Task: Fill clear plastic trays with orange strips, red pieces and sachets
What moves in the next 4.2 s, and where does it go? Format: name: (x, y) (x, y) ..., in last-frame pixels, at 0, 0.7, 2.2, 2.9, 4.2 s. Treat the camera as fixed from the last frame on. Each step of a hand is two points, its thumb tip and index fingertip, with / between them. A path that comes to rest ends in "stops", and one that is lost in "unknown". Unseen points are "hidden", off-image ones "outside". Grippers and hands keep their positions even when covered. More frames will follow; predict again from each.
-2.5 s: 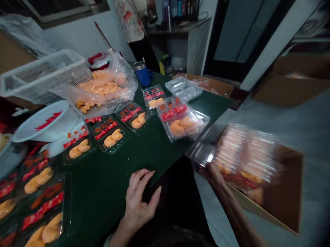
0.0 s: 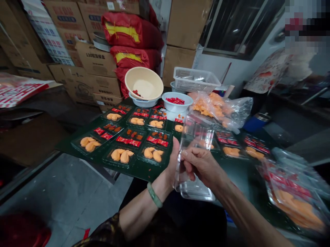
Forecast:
clear plastic lid: (195, 151) (196, 152) (212, 136) (205, 136) (199, 129)
clear plastic lid: hidden hidden (150, 131) (148, 132) (165, 136)
right hand: (181, 152)/(188, 165) (188, 151)/(192, 161) (222, 130)/(225, 134) (197, 135)/(201, 131) (159, 133)/(166, 140)

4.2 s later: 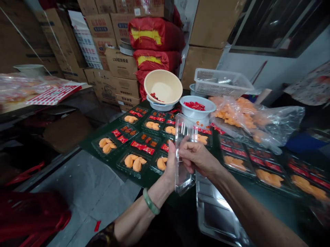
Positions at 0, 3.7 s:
clear plastic lid: (185, 152) (169, 161)
left hand: (168, 140)/(191, 138) (189, 153)/(180, 143)
right hand: (178, 150)/(185, 158) (241, 139)/(240, 135)

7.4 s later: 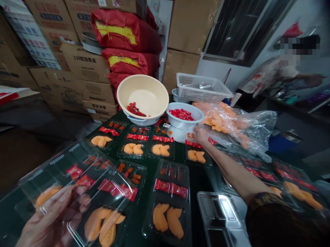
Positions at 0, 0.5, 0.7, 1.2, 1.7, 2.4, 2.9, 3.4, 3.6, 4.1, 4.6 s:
clear plastic lid: hidden hidden hidden (100, 197) (122, 189) (196, 146) (197, 147) (237, 171) (239, 175) stops
filled clear snack tray: (196, 151) (196, 151) (196, 151) (196, 151) (196, 151) (196, 151) (197, 149) (237, 173) (240, 177) stops

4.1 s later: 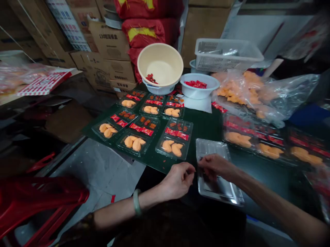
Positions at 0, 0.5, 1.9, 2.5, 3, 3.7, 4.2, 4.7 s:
clear plastic lid: (175, 139) (176, 139) (246, 128) (243, 130) stops
filled clear snack tray: (175, 140) (176, 141) (246, 130) (243, 131) stops
filled clear snack tray: (174, 108) (174, 108) (174, 108) (174, 108) (174, 108) (176, 118) (175, 126) (175, 126)
clear plastic lid: hidden hidden hidden hidden (219, 159) (238, 126) (197, 137) (179, 143)
left hand: (192, 174)/(196, 173) (187, 145)/(176, 126) (246, 117)/(234, 114) (197, 153)/(199, 151) (200, 158)/(204, 145) (185, 136)/(185, 132) (190, 123)/(184, 121) (168, 121)/(187, 121)
right hand: (197, 164)/(204, 169) (199, 164)/(201, 167) (203, 164)/(204, 166) (200, 160)/(202, 164) (209, 155)/(211, 158) (242, 111)/(252, 122) (224, 121)/(221, 133) (178, 130)/(184, 140)

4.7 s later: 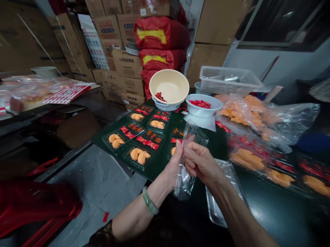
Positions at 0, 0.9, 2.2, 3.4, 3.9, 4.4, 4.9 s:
filled clear snack tray: (177, 144) (177, 144) (198, 141) (196, 143) stops
filled clear snack tray: (144, 148) (144, 148) (144, 148) (144, 148) (144, 148) (160, 154) (199, 139)
clear plastic lid: (187, 161) (188, 143) (198, 139) (194, 141) (194, 141) (194, 141) hidden
clear plastic lid: hidden (243, 160) (241, 175) (158, 149) (164, 151) (162, 153) (199, 138)
left hand: (176, 139)/(193, 139) (198, 142)/(185, 123) (211, 135)/(202, 127) (149, 140)/(149, 138) (157, 147)/(156, 143) (152, 145)/(151, 139) (194, 130)/(191, 124)
right hand: (186, 148)/(190, 159) (265, 155)/(277, 169) (255, 175)/(266, 189) (173, 144)/(179, 148) (175, 150)/(177, 151) (174, 149)/(174, 151) (211, 138)/(215, 136)

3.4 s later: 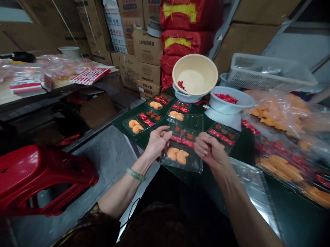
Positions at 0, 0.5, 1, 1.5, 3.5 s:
filled clear snack tray: (180, 147) (180, 147) (187, 144) (231, 136) (222, 140)
clear plastic lid: (183, 141) (184, 143) (182, 145) (225, 136) (222, 138)
left hand: (172, 130)/(170, 128) (176, 139)/(175, 134) (172, 136)/(170, 130) (219, 127)/(216, 119) (185, 125)/(184, 122)
right hand: (202, 139)/(207, 144) (195, 145)/(196, 145) (194, 143)/(193, 145) (238, 138)/(243, 136) unknown

